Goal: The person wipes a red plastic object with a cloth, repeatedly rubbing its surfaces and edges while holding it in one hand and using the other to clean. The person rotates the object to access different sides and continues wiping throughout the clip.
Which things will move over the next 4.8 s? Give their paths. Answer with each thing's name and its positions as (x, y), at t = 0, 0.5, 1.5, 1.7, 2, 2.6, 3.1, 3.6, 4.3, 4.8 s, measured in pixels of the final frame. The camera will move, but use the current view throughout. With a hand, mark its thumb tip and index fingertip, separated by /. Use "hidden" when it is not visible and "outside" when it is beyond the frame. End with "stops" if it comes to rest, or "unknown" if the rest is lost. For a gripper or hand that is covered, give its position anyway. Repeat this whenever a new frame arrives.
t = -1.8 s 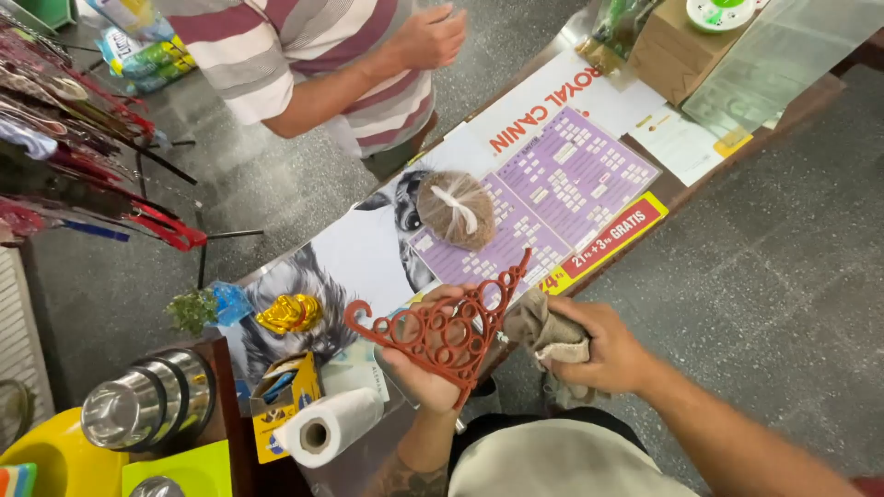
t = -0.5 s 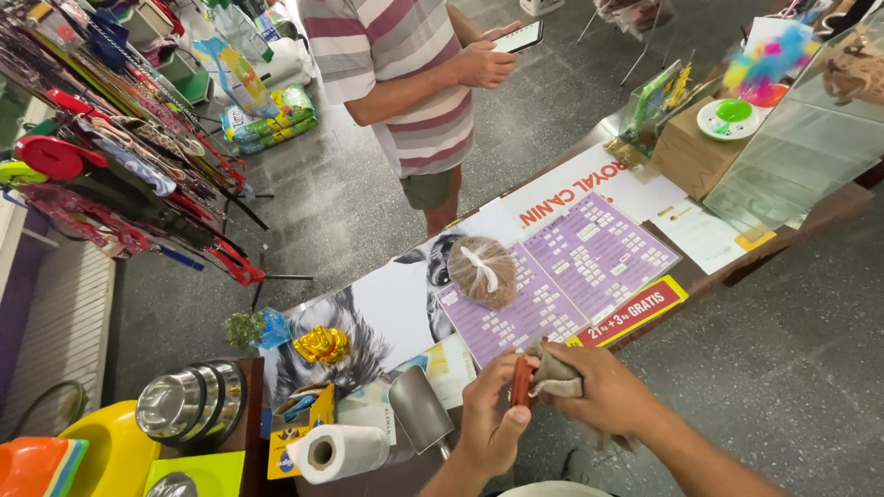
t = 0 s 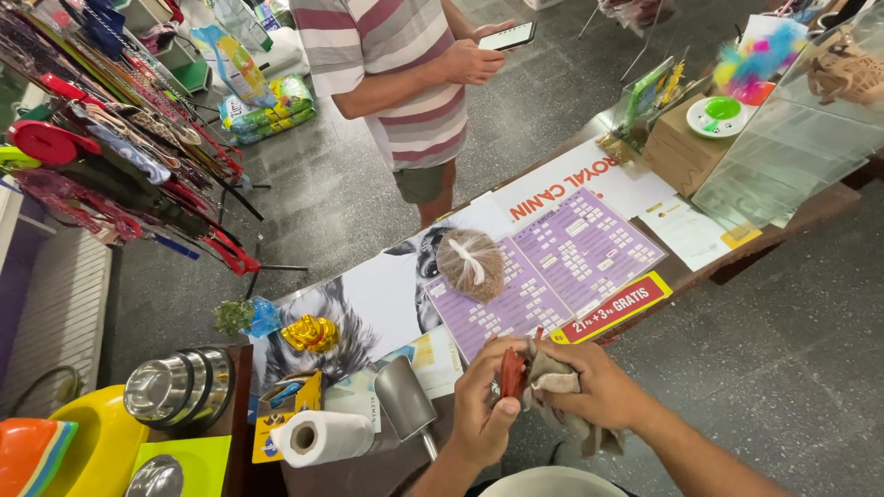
red plastic hanger: (514, 373) (551, 412) outside outside outside outside outside (548, 481) (519, 478) outside
beige cleaning cloth: (559, 389) (603, 413) (640, 479) outside outside outside outside (586, 480) outside outside
left hand: (512, 399)/(528, 363) (544, 439)/(564, 387) (364, 473)/(396, 487) (403, 489)/outside (365, 493)/outside (481, 450)/(491, 471) (482, 439)/(510, 454) outside/(528, 433) (492, 490)/(488, 421) outside/(528, 436)
right hand: (534, 393)/(513, 349) (578, 414)/(547, 356) outside/(512, 428) outside/(502, 449) outside outside outside/(544, 493) (568, 482)/(576, 407) outside outside/(554, 483)

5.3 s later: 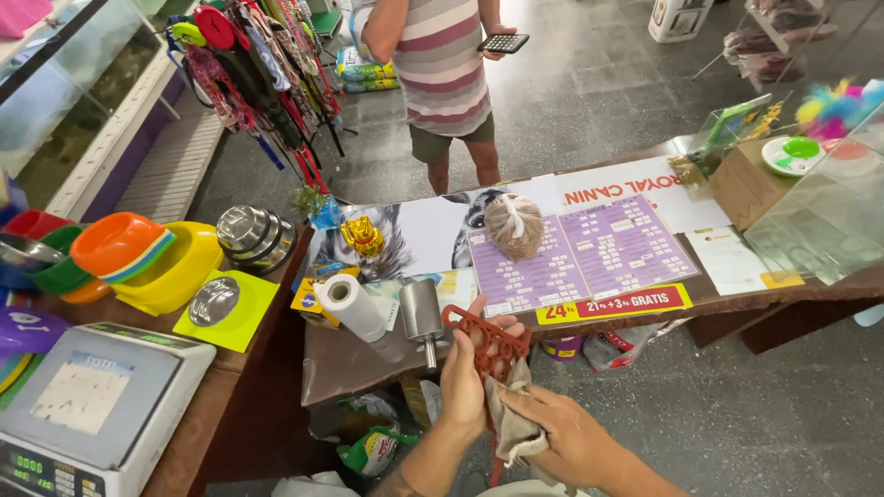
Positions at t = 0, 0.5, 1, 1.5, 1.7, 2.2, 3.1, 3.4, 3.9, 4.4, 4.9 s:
red plastic hanger: (492, 348) (512, 360) (504, 352) (482, 324) (471, 318) (466, 325) (473, 327) (461, 331) (448, 337) (482, 355) (486, 359)
beige cleaning cloth: (517, 421) (540, 418) (538, 370) (524, 403) (516, 410) (523, 423) (517, 441) (530, 441) (585, 405) (530, 383) (543, 388)
left hand: (458, 331)/(484, 299) (508, 377)/(541, 340) (501, 367)/(523, 329) (471, 343)/(468, 303) (458, 330)/(454, 291) (459, 337)/(448, 298) (486, 331)/(481, 307) (451, 310)/(447, 296) (425, 305)/(421, 294) (476, 355)/(497, 323) (473, 355)/(502, 330)
right hand: (511, 445)/(497, 388) (532, 410)/(519, 367) (522, 393)/(519, 356) (522, 413)/(499, 375) (509, 444)/(488, 384) (512, 438)/(496, 390) (509, 464)/(488, 433) (536, 464)/(499, 437) (584, 415)/(569, 378) (531, 395)/(518, 348) (543, 387)/(534, 347)

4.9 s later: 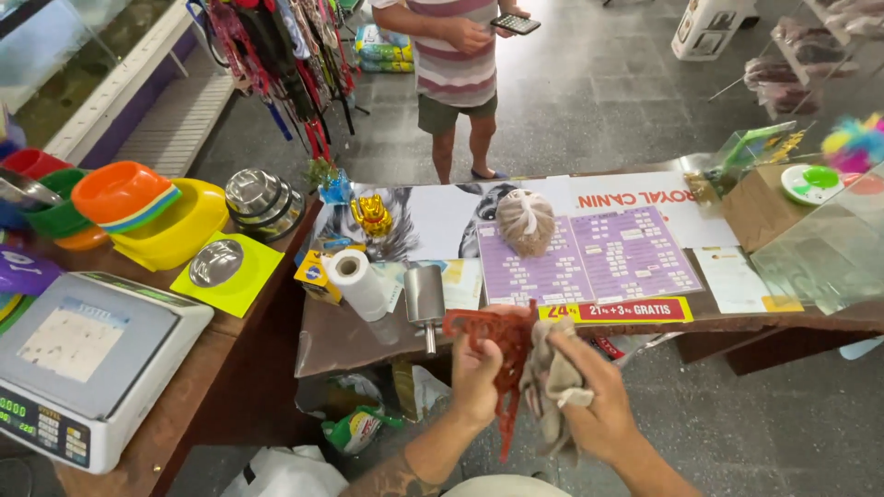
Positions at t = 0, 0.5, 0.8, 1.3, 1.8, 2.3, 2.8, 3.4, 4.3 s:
red plastic hanger: (506, 348) (492, 346) (495, 351) (492, 359) (491, 329) (509, 334) (518, 341) (517, 371) (519, 370)
beige cleaning cloth: (555, 384) (530, 389) (534, 365) (533, 386) (521, 382) (592, 363) (560, 346) (559, 373) (549, 377)
left hand: (495, 342)/(523, 321) (463, 321)/(483, 288) (479, 339)/(500, 299) (500, 386)/(498, 324) (480, 351)/(499, 318) (493, 344)/(492, 313) (522, 369)/(515, 341) (519, 389)/(512, 377) (515, 396)/(516, 385)
right hand: (557, 382)/(549, 342) (521, 400)/(508, 358) (519, 390)/(545, 333) (520, 393)/(520, 351) (510, 402)/(511, 372) (602, 360)/(595, 324) (540, 351)/(543, 319) (531, 372)/(541, 353) (528, 407)/(526, 354)

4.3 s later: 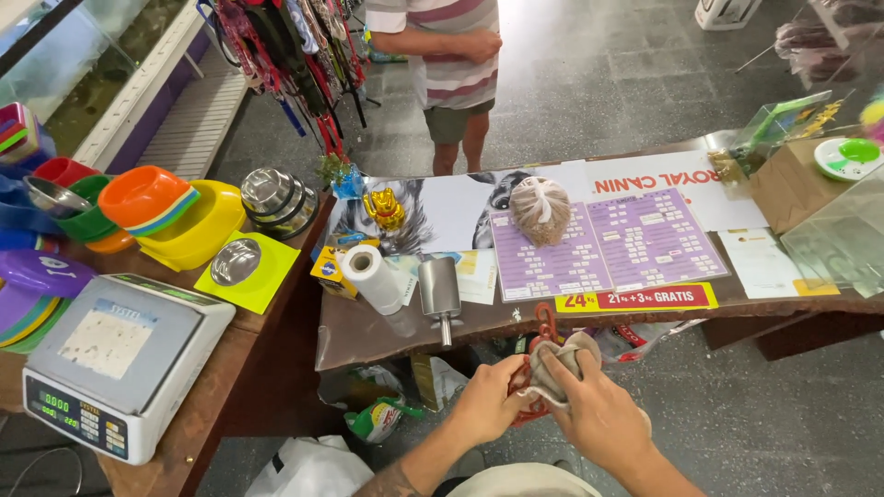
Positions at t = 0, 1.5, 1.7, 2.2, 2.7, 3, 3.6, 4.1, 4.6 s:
red plastic hanger: (536, 366) (516, 351) (524, 363) (511, 356) (503, 347) (516, 353) (495, 350) (491, 345) (474, 355)
beige cleaning cloth: (566, 373) (563, 372) (559, 361) (550, 356) (547, 373) (547, 361) (529, 376) (525, 378) (503, 392)
left hand: (532, 392)/(533, 382) (534, 389)/(537, 344) (543, 406)/(547, 342) (529, 403)/(531, 344) (512, 388)/(511, 333) (536, 397)/(541, 349) (514, 391)/(516, 342) (504, 387)/(511, 349) (475, 402)/(492, 356)
right hand: (546, 403)/(543, 350) (555, 382)/(553, 340) (548, 375)/(550, 337) (538, 375)/(537, 336) (534, 396)/(529, 354) (535, 386)/(544, 327) (524, 399)/(519, 350) (513, 397)/(517, 351) (492, 415)/(498, 364)

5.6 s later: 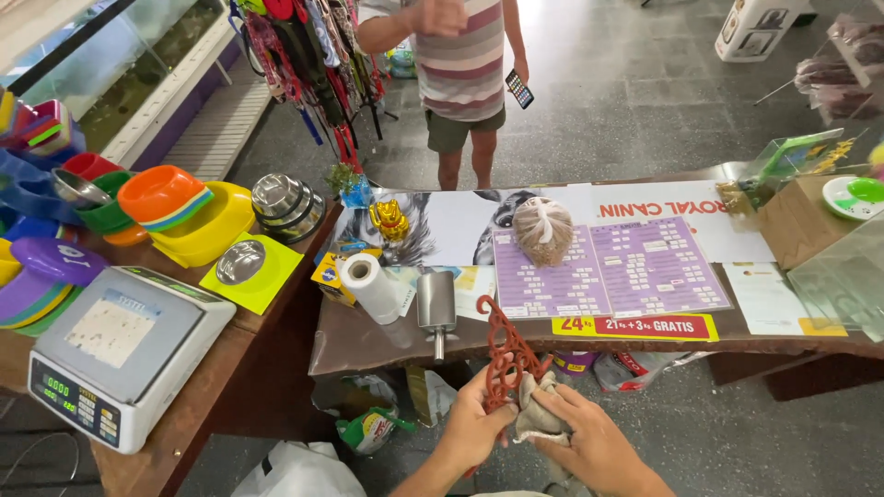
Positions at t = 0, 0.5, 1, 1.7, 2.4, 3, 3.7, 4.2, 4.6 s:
red plastic hanger: (507, 362) (518, 363) (518, 355) (520, 352) (517, 355) (496, 346) (505, 356) stops
beige cleaning cloth: (541, 411) (545, 387) (529, 413) (558, 387) (584, 389) (535, 401) (557, 387) (560, 385) (534, 403)
left hand: (518, 404)/(511, 353) (517, 386)/(526, 360) (504, 375)/(522, 364) (512, 376)/(524, 357) (500, 364)/(515, 349) (475, 347)/(490, 329) (497, 356)/(507, 338) stops
right hand: (532, 436)/(528, 389) (537, 414)/(536, 363) (526, 440)/(521, 382) (542, 425)/(513, 380) (572, 392)/(576, 344) (529, 424)/(527, 375) (542, 408)/(541, 361) (547, 406)/(548, 359) (528, 430)/(522, 380)

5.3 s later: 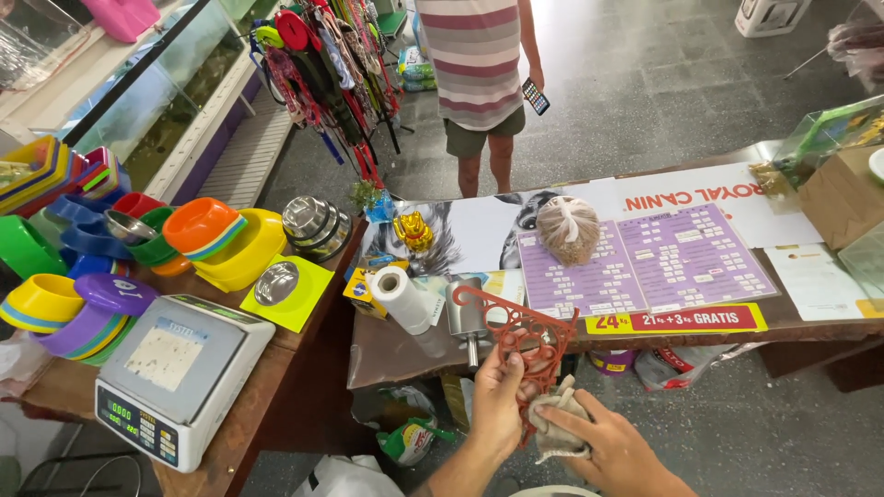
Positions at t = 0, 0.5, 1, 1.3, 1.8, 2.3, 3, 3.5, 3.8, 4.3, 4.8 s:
red plastic hanger: (532, 351) (541, 358) (528, 350) (530, 352) (537, 353) (540, 352) (540, 352) (531, 345) (524, 343) (526, 345) (550, 376)
beige cleaning cloth: (558, 421) (607, 366) (562, 419) (575, 398) (587, 376) (569, 398) (592, 372) (577, 386) (566, 405) (572, 410) (607, 369)
left hand: (519, 354)/(526, 333) (536, 365)/(542, 344) (515, 354)/(522, 334) (521, 358)/(524, 336) (531, 366)/(540, 343) (530, 365)/(534, 343) (536, 365)/(541, 342) (521, 357)/(524, 335) (519, 355)/(520, 333) (516, 356)/(518, 336) (556, 389)/(541, 382)
right hand: (562, 449)/(540, 406) (601, 386)/(594, 343) (561, 446)/(541, 401) (583, 423)/(555, 380) (573, 396)/(568, 351) (559, 417)/(543, 376) (578, 392)/(574, 354) (563, 411)/(548, 374) (550, 443)/(529, 403) (550, 446)/(528, 409) (596, 394)/(609, 329)

